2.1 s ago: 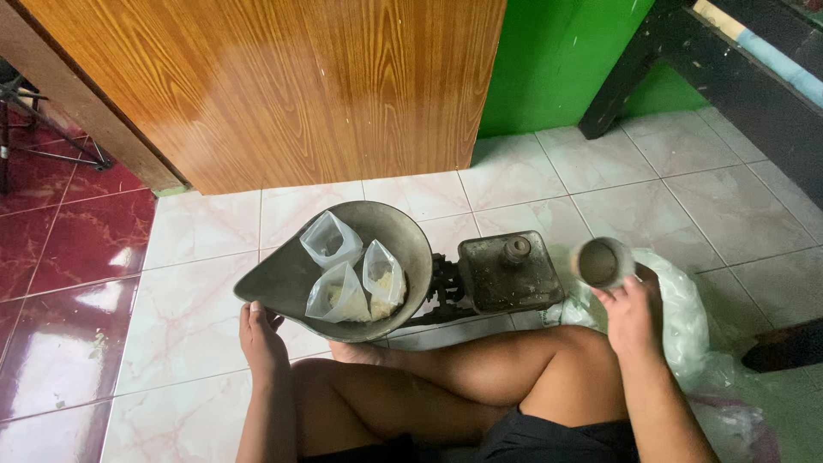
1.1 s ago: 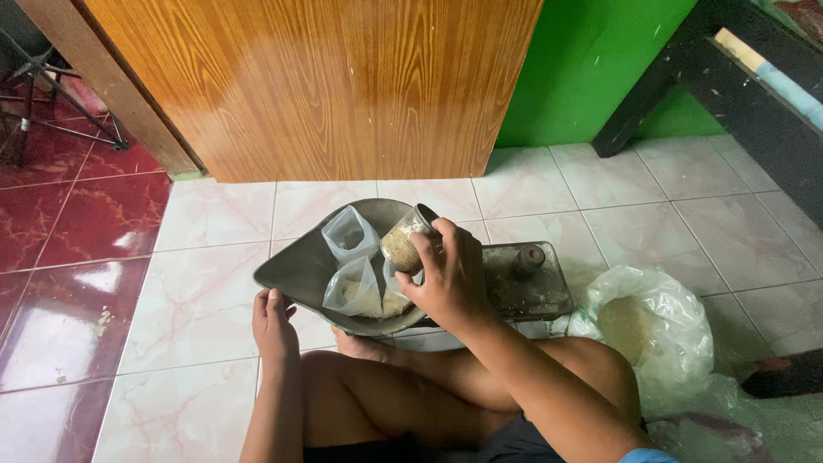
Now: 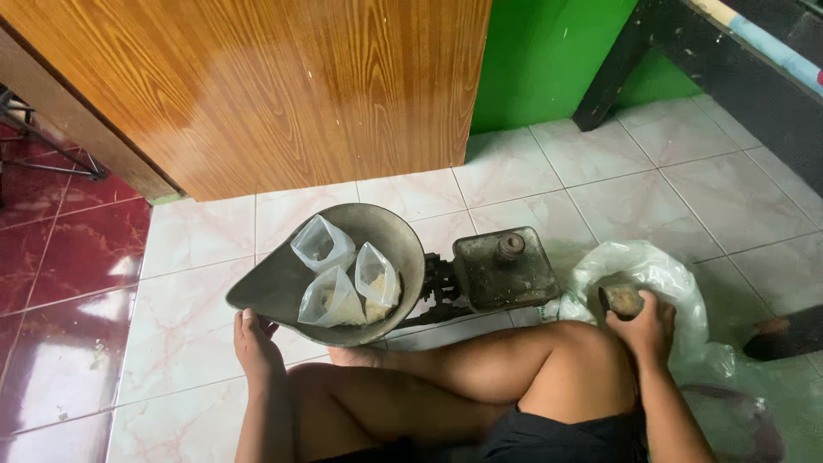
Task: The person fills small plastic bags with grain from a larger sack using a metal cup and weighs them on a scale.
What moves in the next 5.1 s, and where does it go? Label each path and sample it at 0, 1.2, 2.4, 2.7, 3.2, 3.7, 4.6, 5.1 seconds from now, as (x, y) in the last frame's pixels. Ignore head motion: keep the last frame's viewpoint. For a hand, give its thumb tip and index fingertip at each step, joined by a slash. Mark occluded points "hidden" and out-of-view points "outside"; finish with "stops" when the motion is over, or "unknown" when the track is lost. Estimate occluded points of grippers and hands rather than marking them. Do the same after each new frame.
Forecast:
metal cup: (622, 301) (632, 266) (555, 274) (557, 273) (528, 215) (324, 211) (487, 208) (624, 305)
right hand: (609, 315)/(642, 292) (669, 282)/(642, 267) (577, 275)/(567, 261) (575, 269)/(568, 264) (543, 231)/(552, 206) (323, 237)/(337, 195) (478, 247)/(514, 206) (611, 317)/(644, 293)

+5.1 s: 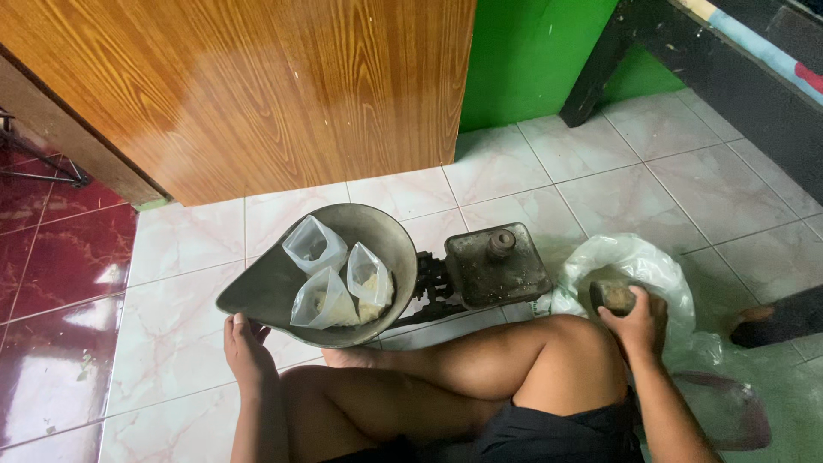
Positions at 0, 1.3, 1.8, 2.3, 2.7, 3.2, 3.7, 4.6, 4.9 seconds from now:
metal cup: (613, 297) (439, 247) (321, 258) (306, 273) (303, 277) (337, 257) (592, 250) (583, 268) (581, 269)
left hand: (238, 319)/(252, 325) (236, 320)/(254, 319) (236, 319)/(251, 318) (236, 320)/(251, 316) (236, 319)/(251, 317) (236, 318)/(249, 318) (242, 326)/(213, 320) (290, 309)/(307, 290) (325, 310)/(318, 330)
right hand: (601, 310)/(632, 285) (464, 261)/(463, 238) (322, 287)/(339, 241) (311, 308)/(313, 266) (316, 308)/(304, 282) (345, 298)/(356, 265) (595, 268)/(630, 256) (579, 284)/(613, 267) (577, 283)/(610, 267)

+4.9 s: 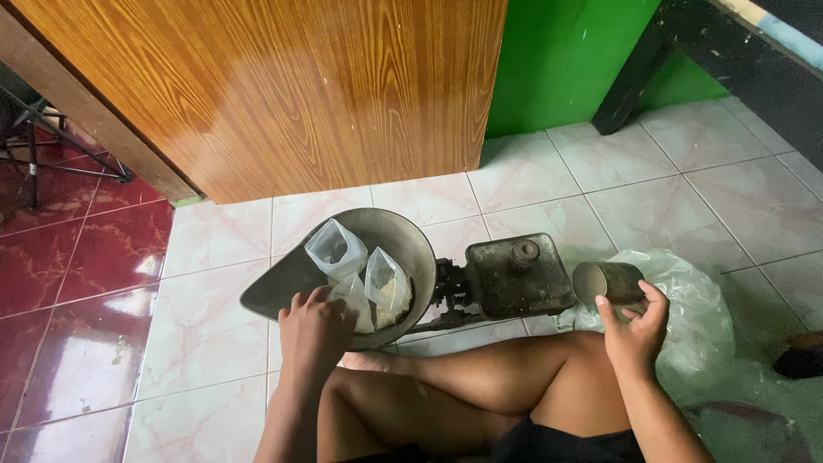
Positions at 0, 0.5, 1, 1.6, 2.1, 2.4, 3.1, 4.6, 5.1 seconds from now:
metal cup: (608, 284) (606, 285) (611, 284) (651, 314) (626, 325) (634, 311) (451, 223) (650, 324) (637, 310)
left hand: (342, 312)/(335, 331) (353, 310)/(337, 336) (356, 302)/(324, 291) (240, 336)/(229, 324) (253, 324)/(268, 309) (256, 321)/(268, 308) stops
right hand: (604, 299)/(641, 283) (601, 299)/(638, 282) (600, 302)/(643, 287) (634, 330)/(677, 304) (611, 338)/(630, 311) (647, 318)/(665, 320) (464, 246)/(480, 215) (637, 337)/(674, 319) (633, 317)/(668, 312)

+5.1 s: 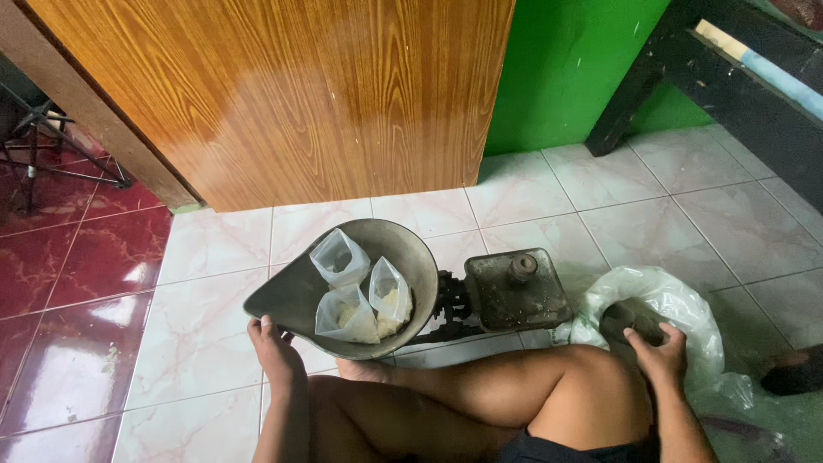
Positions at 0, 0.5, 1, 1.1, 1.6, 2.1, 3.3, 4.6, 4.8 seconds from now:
metal cup: (631, 323) (583, 269) (354, 270) (343, 273) (336, 282) (573, 271) (624, 271) (666, 304) (667, 299)
right hand: (628, 330)/(661, 325) (602, 285)/(614, 268) (357, 306)/(375, 259) (347, 310)/(360, 266) (355, 312)/(340, 298) (568, 301)/(608, 276) (603, 272)/(633, 253) (645, 321)/(683, 304) (659, 312)/(701, 302)

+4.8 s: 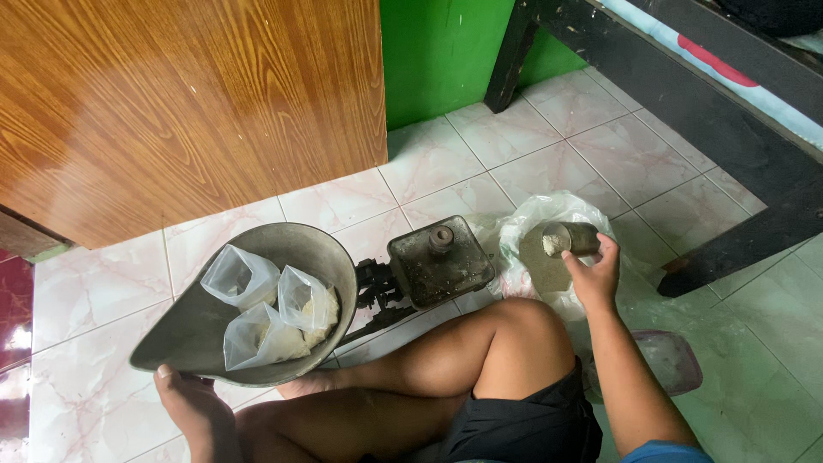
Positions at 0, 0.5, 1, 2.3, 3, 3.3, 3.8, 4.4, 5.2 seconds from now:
metal cup: (571, 239) (574, 234) (585, 236) (232, 236) (215, 240) (443, 196) (548, 256) (546, 250) (573, 244)
right hand: (566, 253)/(597, 236) (569, 255)/(600, 230) (575, 252)/(609, 232) (237, 267)/(255, 213) (247, 276)/(212, 248) (435, 233)/(469, 193) (540, 266)/(564, 248) (549, 259)/(575, 254) (557, 266)/(584, 242)

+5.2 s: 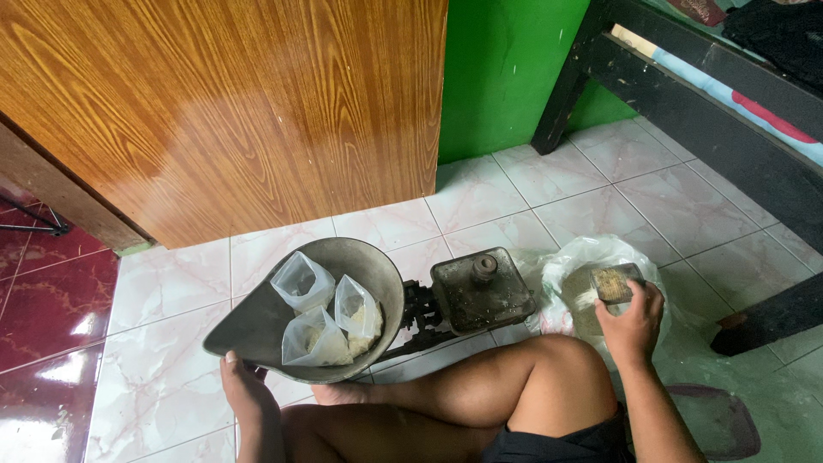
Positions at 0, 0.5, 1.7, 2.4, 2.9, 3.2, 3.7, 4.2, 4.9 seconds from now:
metal cup: (617, 283) (603, 270) (296, 316) (580, 251) (585, 297) (583, 305) (593, 288) (468, 266) (294, 311)
right hand: (600, 303)/(629, 281) (620, 275)/(618, 281) (318, 348)/(296, 327) (571, 275)/(610, 252) (577, 312)/(596, 289) (569, 317)/(585, 298) (609, 292)/(605, 298) (486, 287)/(497, 257) (310, 342)/(305, 311)

